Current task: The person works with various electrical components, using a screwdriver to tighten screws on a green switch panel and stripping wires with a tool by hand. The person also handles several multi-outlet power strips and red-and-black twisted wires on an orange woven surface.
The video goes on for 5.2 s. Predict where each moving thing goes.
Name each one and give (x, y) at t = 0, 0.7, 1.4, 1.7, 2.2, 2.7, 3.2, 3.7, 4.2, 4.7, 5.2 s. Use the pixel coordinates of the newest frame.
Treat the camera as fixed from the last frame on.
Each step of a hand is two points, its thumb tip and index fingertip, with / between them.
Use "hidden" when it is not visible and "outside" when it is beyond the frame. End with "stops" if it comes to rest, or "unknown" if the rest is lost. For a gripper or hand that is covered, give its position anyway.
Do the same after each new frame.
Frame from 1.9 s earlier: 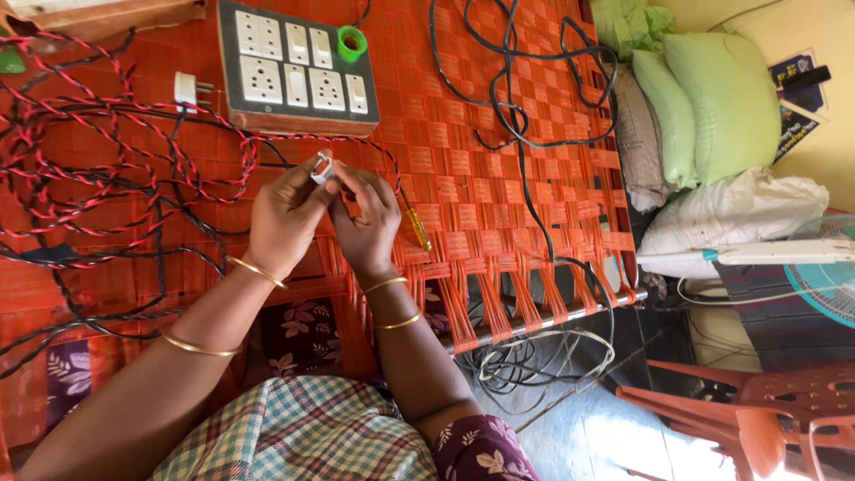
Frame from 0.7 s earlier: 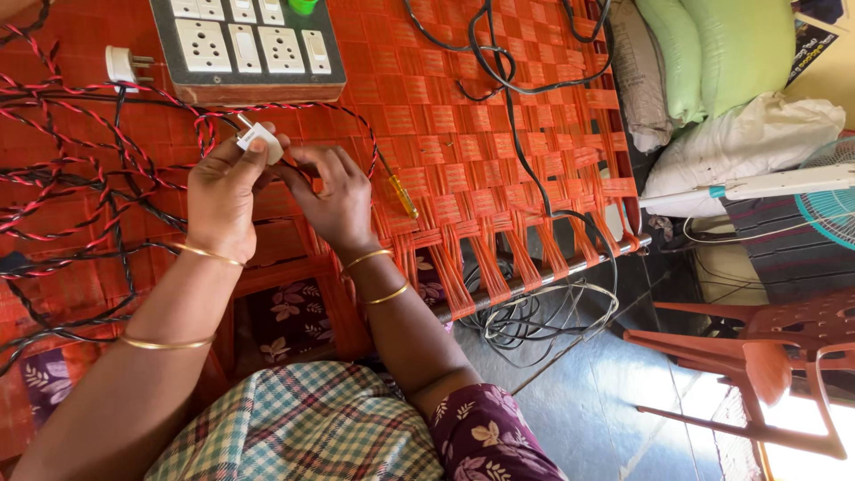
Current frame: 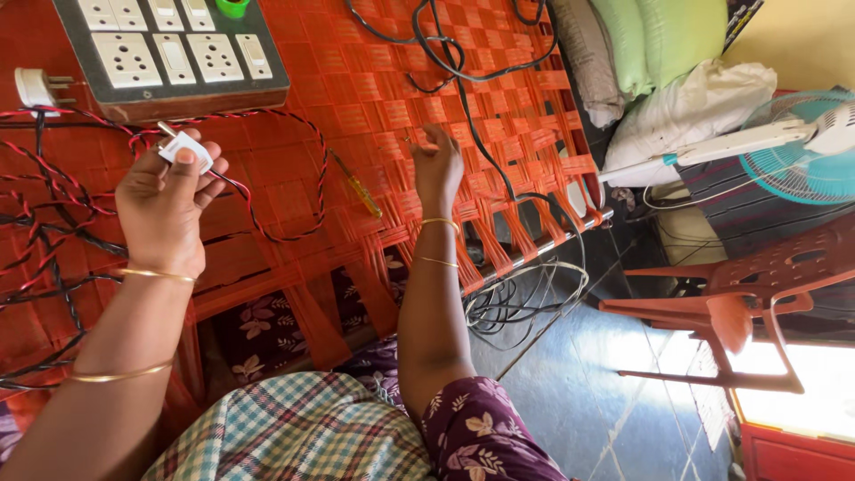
white two-pin plug: (184, 150) (178, 152) (194, 136) (212, 155) (237, 167) (185, 140) (188, 141) (192, 142) (194, 148) (187, 145) (204, 148)
red-and-black twisted wire: (138, 144) (123, 151) (120, 137) (112, 142) (119, 150) (114, 141) (116, 141) (118, 141) (122, 143) stops
left hand: (190, 146)/(193, 137) (186, 151)/(192, 142) (203, 153)/(178, 112) (222, 174)/(170, 94) (241, 183)/(237, 166) (197, 153)/(197, 143) (198, 157)/(199, 143) (201, 156)/(201, 145) (204, 167)/(205, 156) (199, 161)/(201, 151) (210, 160)/(208, 145)
right hand: (412, 146)/(424, 126) (381, 109)/(380, 104) (230, 122)/(224, 103) (229, 146)/(220, 123) (245, 155)/(244, 146) (209, 147)/(197, 137) (213, 139)/(202, 129) (212, 150)/(214, 140) (213, 152)/(209, 147) (211, 152)/(201, 144) (211, 146)/(227, 138)

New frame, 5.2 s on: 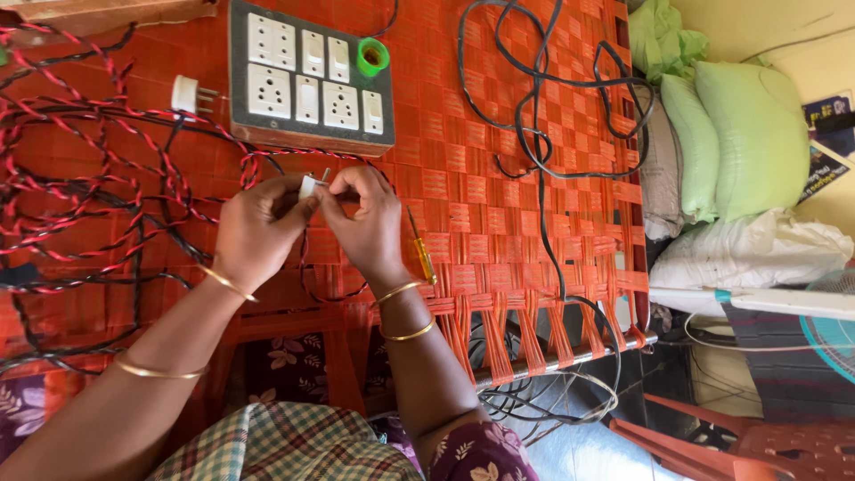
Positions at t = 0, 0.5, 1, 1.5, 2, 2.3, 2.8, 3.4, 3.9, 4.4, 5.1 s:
white two-pin plug: (311, 188) (297, 185) (293, 182) (293, 184) (300, 189) (305, 194) (308, 196) (310, 217) (336, 267) stops
left hand: (313, 201)/(315, 185) (299, 194)/(299, 179) (290, 188)/(295, 180) (294, 189)/(296, 179) (298, 194)/(290, 194) (298, 198)/(296, 195) (309, 207)/(309, 183) (308, 230)/(305, 202) (327, 263)/(340, 262) (331, 288)/(333, 280) (341, 289)/(349, 286)
right hand: (318, 187)/(335, 185) (466, 215)/(470, 209) (447, 212)/(451, 213) (451, 212)/(452, 212) (457, 202)/(458, 200) (417, 187)/(410, 180) (365, 189)/(356, 176) (362, 222)/(381, 206) (352, 241)/(374, 235) (357, 265)/(381, 265) (357, 277)/(387, 275)

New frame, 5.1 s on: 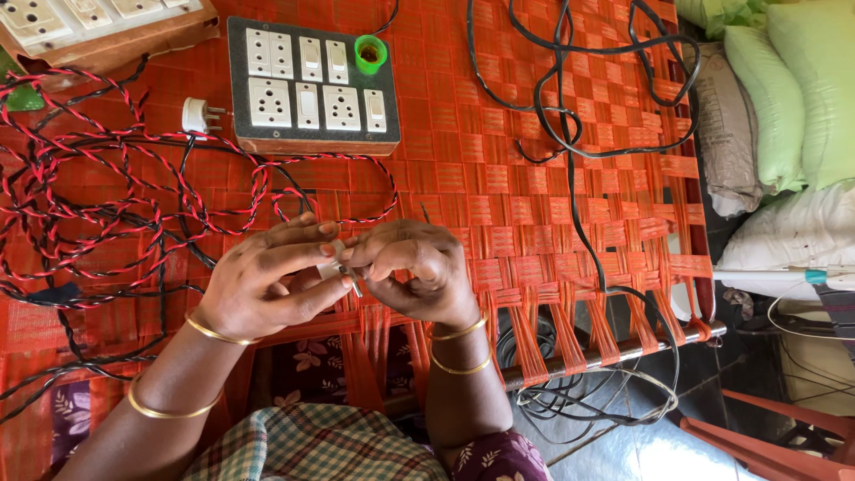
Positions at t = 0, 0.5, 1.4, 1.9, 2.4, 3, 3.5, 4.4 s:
white two-pin plug: (334, 263) (333, 259) (340, 266) (336, 262) (341, 256) (288, 185) (272, 175) (276, 176)
yellow-handled screwdriver: (425, 212) (425, 212) (425, 212) (425, 212) (426, 241) (426, 258) (328, 203) (321, 194)
red-and-black twisted wire: (258, 182) (257, 182) (261, 181) (262, 182) (259, 183) (253, 167) (190, 197) (196, 195)
left hand: (345, 287)/(347, 284) (348, 283)/(342, 280) (344, 282)/(341, 281) (340, 283)/(338, 279) (334, 261)/(336, 242) (291, 190)/(288, 183) (283, 183)/(272, 172) (286, 186)/(272, 175)
right hand: (354, 274)/(378, 271) (361, 272)/(375, 276) (368, 262)/(364, 258) (367, 257)/(356, 252) (390, 238)/(385, 220) (415, 237)/(424, 228) (331, 213)/(319, 185) (341, 217)/(322, 195)

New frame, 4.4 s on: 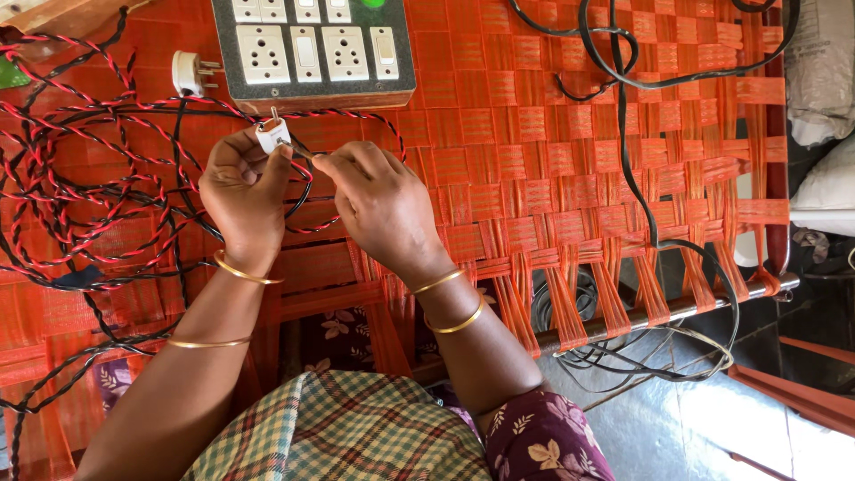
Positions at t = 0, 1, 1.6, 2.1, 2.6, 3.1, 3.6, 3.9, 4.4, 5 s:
yellow-handled screwdriver: (313, 158) (328, 164) (329, 169) (325, 169) (330, 173) stops
right hand: (343, 181)/(318, 157) (339, 171)/(329, 152) (327, 175)/(334, 163) (320, 175)/(334, 170) (331, 177)/(331, 161) (325, 175)/(333, 166) (328, 179)/(335, 167) (321, 175)/(335, 162) (326, 180)/(338, 171) (326, 174)/(346, 169)

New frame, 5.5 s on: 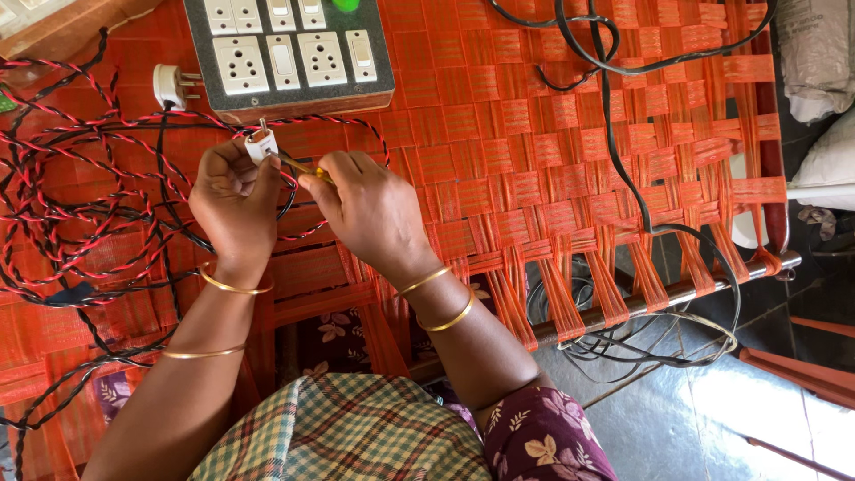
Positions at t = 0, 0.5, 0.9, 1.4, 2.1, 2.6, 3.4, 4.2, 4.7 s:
yellow-handled screwdriver: (314, 171) (311, 170) (315, 178) (303, 172) (308, 176) (301, 167) (293, 168) (296, 164) (288, 158)
right hand: (305, 178)/(329, 176) (304, 178)/(325, 170) (316, 181)/(321, 171) (294, 185)/(315, 172) (303, 189)/(314, 171) (300, 179)/(315, 169) (296, 179)/(314, 178) (309, 184)/(303, 160) (310, 180)/(294, 151)

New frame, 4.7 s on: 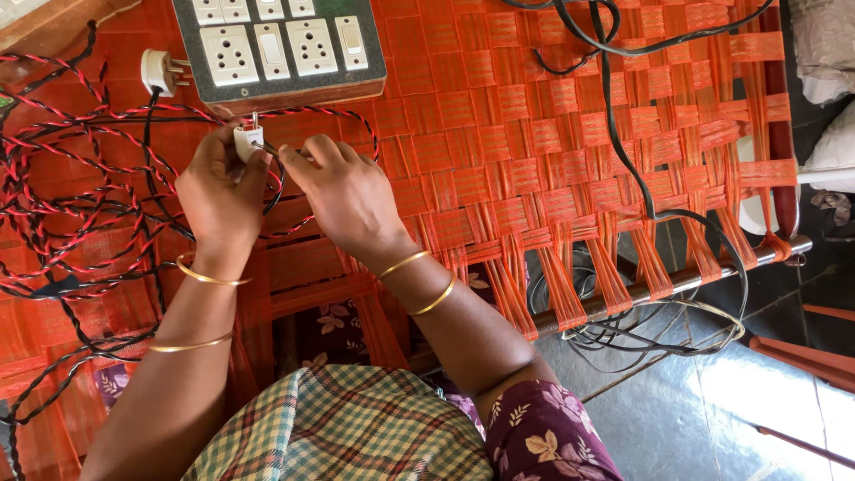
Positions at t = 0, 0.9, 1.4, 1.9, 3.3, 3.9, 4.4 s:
left hand: (263, 152)/(243, 131) (262, 153)/(253, 144) (256, 153)/(249, 126) (257, 149)/(248, 130) (257, 151)/(251, 121) (254, 146)/(234, 100) (257, 148)/(252, 126)

